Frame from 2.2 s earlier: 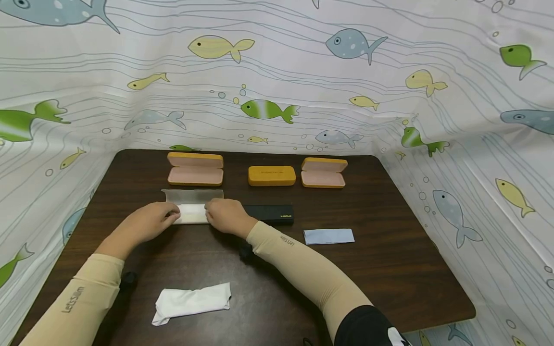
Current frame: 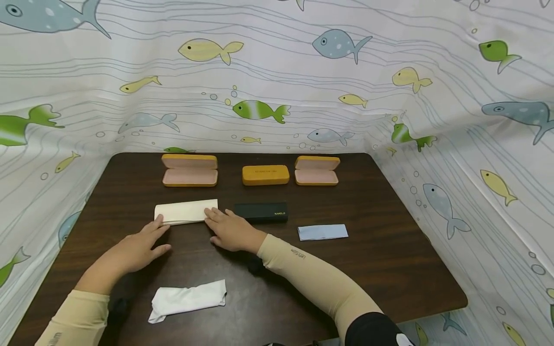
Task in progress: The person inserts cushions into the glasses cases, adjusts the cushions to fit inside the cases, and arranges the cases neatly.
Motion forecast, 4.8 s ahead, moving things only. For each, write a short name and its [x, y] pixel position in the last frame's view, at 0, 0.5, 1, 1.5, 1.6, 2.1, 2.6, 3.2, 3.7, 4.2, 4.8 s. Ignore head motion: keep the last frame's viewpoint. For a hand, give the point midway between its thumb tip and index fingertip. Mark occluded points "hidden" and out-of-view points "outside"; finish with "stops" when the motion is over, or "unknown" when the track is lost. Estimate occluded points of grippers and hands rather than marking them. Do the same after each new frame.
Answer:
white folded cloth: [188, 299] [188, 299] [188, 300] [188, 301] [188, 301] [187, 297] [187, 294] [187, 290] [191, 269] [197, 247] [201, 231]
left hand: [162, 239] [163, 257] [167, 293] [163, 304] [162, 305] [161, 304] [163, 295] [166, 287] [170, 265] [174, 241] [176, 224]
right hand: [200, 231] [204, 255] [205, 291] [207, 296] [207, 297] [204, 295] [198, 289] [199, 283] [202, 264] [206, 238] [212, 222]

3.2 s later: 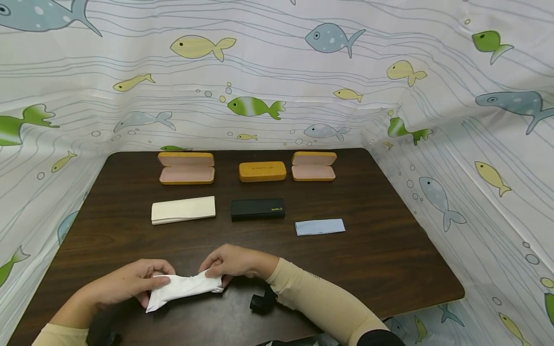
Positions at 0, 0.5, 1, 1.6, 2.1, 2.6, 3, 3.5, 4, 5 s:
white folded cloth: [184, 286] [188, 266] [194, 244] [197, 228] [196, 219] [194, 208] [192, 200] [189, 191] [187, 182] [186, 171]
left hand: [163, 284] [166, 262] [170, 238] [172, 221] [171, 211] [169, 201] [167, 193] [164, 183] [162, 174] [161, 163]
right hand: [196, 279] [199, 260] [202, 235] [208, 219] [206, 211] [205, 199] [202, 190] [201, 181] [200, 173] [196, 164]

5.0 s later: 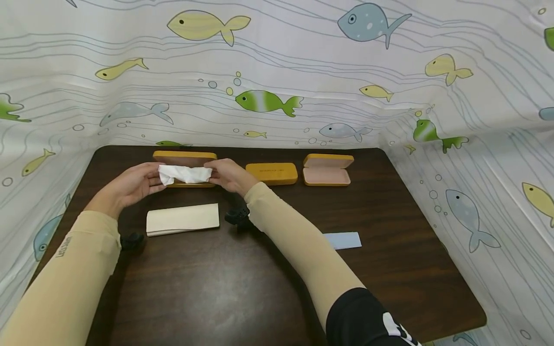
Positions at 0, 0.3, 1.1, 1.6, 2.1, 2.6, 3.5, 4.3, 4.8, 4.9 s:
yellow glasses case: [185, 167] [185, 167] [185, 167] [186, 169] [186, 171] [186, 174] [186, 177] [190, 180] stops
left hand: [156, 165] [155, 166] [158, 170] [147, 154] [157, 163] [156, 172] [158, 191] [236, 206] [295, 238] [301, 241]
right hand: [197, 166] [197, 168] [197, 167] [205, 161] [203, 167] [203, 173] [209, 187] [271, 198] [316, 210] [322, 213]

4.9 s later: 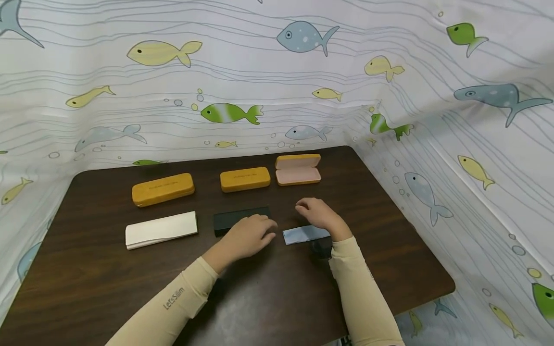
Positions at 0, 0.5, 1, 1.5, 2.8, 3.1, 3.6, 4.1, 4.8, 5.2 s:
light blue folded cloth: [306, 234] [309, 233] [310, 233] [312, 233] [309, 223] [308, 217] [304, 205] [302, 196] [300, 183] [299, 177]
left hand: [271, 234] [285, 233] [286, 240] [288, 237] [289, 224] [287, 217] [281, 204] [278, 192] [274, 180] [272, 175]
right hand: [291, 207] [314, 221] [319, 225] [321, 230] [319, 216] [320, 210] [319, 198] [318, 188] [317, 176] [313, 169]

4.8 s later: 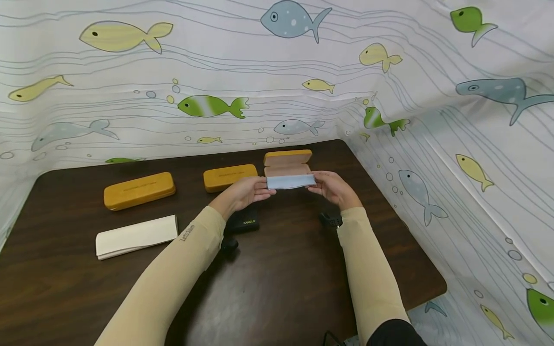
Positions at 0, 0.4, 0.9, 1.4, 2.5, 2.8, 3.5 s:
left hand: [261, 179] [260, 173] [259, 169] [260, 169] [263, 158] [265, 161] [268, 172]
right hand: [307, 174] [304, 166] [301, 164] [301, 163] [300, 154] [300, 157] [302, 165]

